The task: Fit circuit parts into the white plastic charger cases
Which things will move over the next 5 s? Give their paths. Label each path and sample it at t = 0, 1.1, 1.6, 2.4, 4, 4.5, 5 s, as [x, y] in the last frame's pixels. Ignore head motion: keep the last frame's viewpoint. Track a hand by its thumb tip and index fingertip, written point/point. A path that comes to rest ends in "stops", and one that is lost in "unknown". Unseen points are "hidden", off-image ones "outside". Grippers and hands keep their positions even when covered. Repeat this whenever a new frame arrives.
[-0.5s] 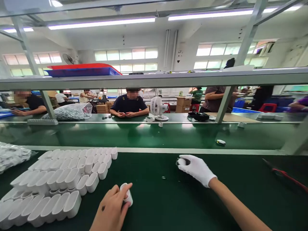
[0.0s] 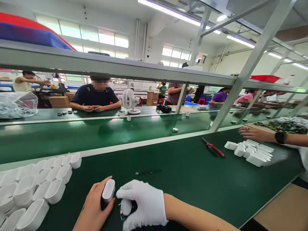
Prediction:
white plastic charger case: [108, 191] [108, 194] [108, 194] [109, 193] [111, 225] [113, 203] [112, 202]
circuit board with white disc: [126, 207] [146, 180] [146, 180] [128, 213] [115, 219] [121, 201] [122, 199]
black tweezers: [148, 172] [160, 156] [158, 160] [153, 162] stops
left hand: [110, 195]/[112, 177] [110, 196]/[112, 180] [110, 196]/[113, 179] [109, 199]/[114, 181] outside/[121, 187] [121, 208]/[123, 194] [119, 207]/[122, 190]
right hand: [127, 213]/[125, 205] [168, 155]/[162, 152] [172, 164]/[166, 165] [131, 226]/[128, 208] [114, 221]/outside [126, 204]/[119, 198] [126, 201]/[123, 205]

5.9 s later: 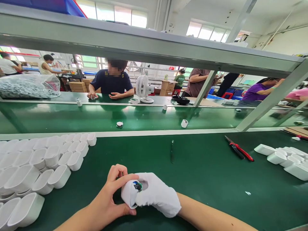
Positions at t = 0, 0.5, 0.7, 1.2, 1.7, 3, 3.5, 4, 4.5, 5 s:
white plastic charger case: [130, 193] [130, 180] [127, 177] [125, 177] [128, 181] [128, 182] [128, 182] [128, 183] stops
circuit board with white disc: [136, 188] [133, 179] [129, 174] [125, 176] [128, 179] [128, 181] [129, 179] [128, 182] [130, 183] [130, 184]
black tweezers: [172, 151] [172, 151] [168, 151] [164, 152] [145, 164] [169, 155] [170, 171] [152, 167] [151, 159] [150, 161]
circuit board with white disc: [119, 124] [119, 124] [119, 124] [119, 124] [119, 124] hidden [125, 163] stops
left hand: [135, 206]/[139, 177] [127, 184]/[135, 174] [124, 183]/[131, 174] [124, 182]/[129, 174] [129, 188]/[132, 171] unknown
right hand: [130, 206]/[130, 198] [140, 165]/[137, 165] [164, 148]/[165, 148] [170, 153]/[168, 154] [146, 161]/[146, 158] [147, 154]/[145, 159] [146, 162]/[146, 166] [142, 163]/[144, 168] [144, 158]/[146, 166] [144, 158]/[146, 167]

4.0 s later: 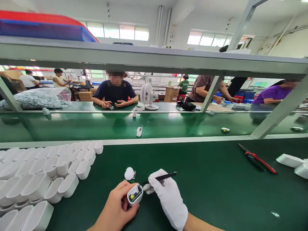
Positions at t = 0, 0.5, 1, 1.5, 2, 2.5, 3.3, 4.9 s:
black tweezers: [159, 178] [159, 172] [158, 174] [150, 179] [161, 178] [155, 180] [157, 173] hidden
left hand: [135, 203]/[142, 191] [136, 203]/[144, 194] [136, 205]/[143, 194] [136, 205]/[143, 194] [138, 206]/[142, 195] [138, 204]/[142, 198] [137, 204]/[142, 203] [135, 206]/[141, 201]

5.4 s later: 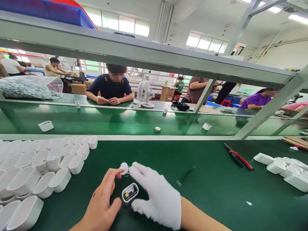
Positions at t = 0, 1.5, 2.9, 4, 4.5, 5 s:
circuit board with white disc: [124, 169] [128, 175] [128, 174] [131, 207] [129, 205] [127, 203]
white plastic charger case: [76, 164] [105, 168] [116, 175] [118, 205] [120, 204] [122, 202]
circuit board with white disc: [157, 130] [157, 130] [143, 156] [127, 174] stops
left hand: [115, 194]/[124, 171] [106, 170]/[111, 155] [122, 179]/[121, 163] [114, 201]/[123, 202] [119, 218]/[128, 200] [121, 212]/[133, 194]
right hand: [136, 195]/[129, 170] [132, 180]/[125, 176] [144, 159]/[141, 151] [133, 213]/[135, 216] [130, 201]/[138, 212] [128, 207]/[135, 215]

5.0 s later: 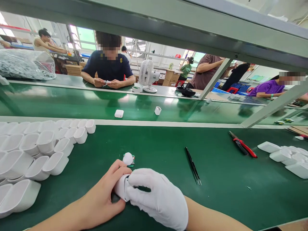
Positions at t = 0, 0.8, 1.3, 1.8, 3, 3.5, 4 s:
black tweezers: [193, 166] [193, 166] [171, 163] [152, 160] [152, 164] [150, 164] [144, 169]
circuit board with white disc: [128, 187] [135, 188] [130, 189] stops
white plastic charger case: [122, 187] [131, 191] stops
left hand: [122, 195]/[133, 179] [126, 191]/[136, 170] [126, 200]/[139, 180] [127, 203]/[140, 181] [127, 202]/[139, 188] [129, 202]/[138, 193] [127, 203]/[137, 197]
right hand: [129, 194]/[136, 201] [128, 198]/[130, 187] [157, 149]/[161, 161] [159, 162]/[158, 167] [151, 153]/[152, 161] [148, 154]/[149, 163] [141, 157]/[144, 166]

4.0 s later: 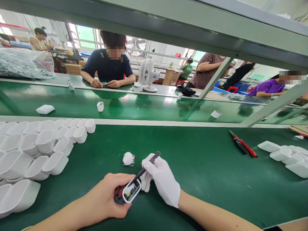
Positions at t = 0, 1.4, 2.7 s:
black tweezers: [144, 169] [132, 188] [89, 124]
circuit board with white disc: [131, 191] [129, 196] [138, 109]
white plastic charger case: [131, 191] [128, 197] [137, 112]
white plastic charger case: [90, 126] [90, 126] [76, 127]
left hand: [128, 203]/[137, 196] [129, 207]/[129, 197] [99, 143]/[93, 131]
right hand: [141, 156]/[144, 165] [128, 198]/[130, 203] [94, 129]/[93, 129]

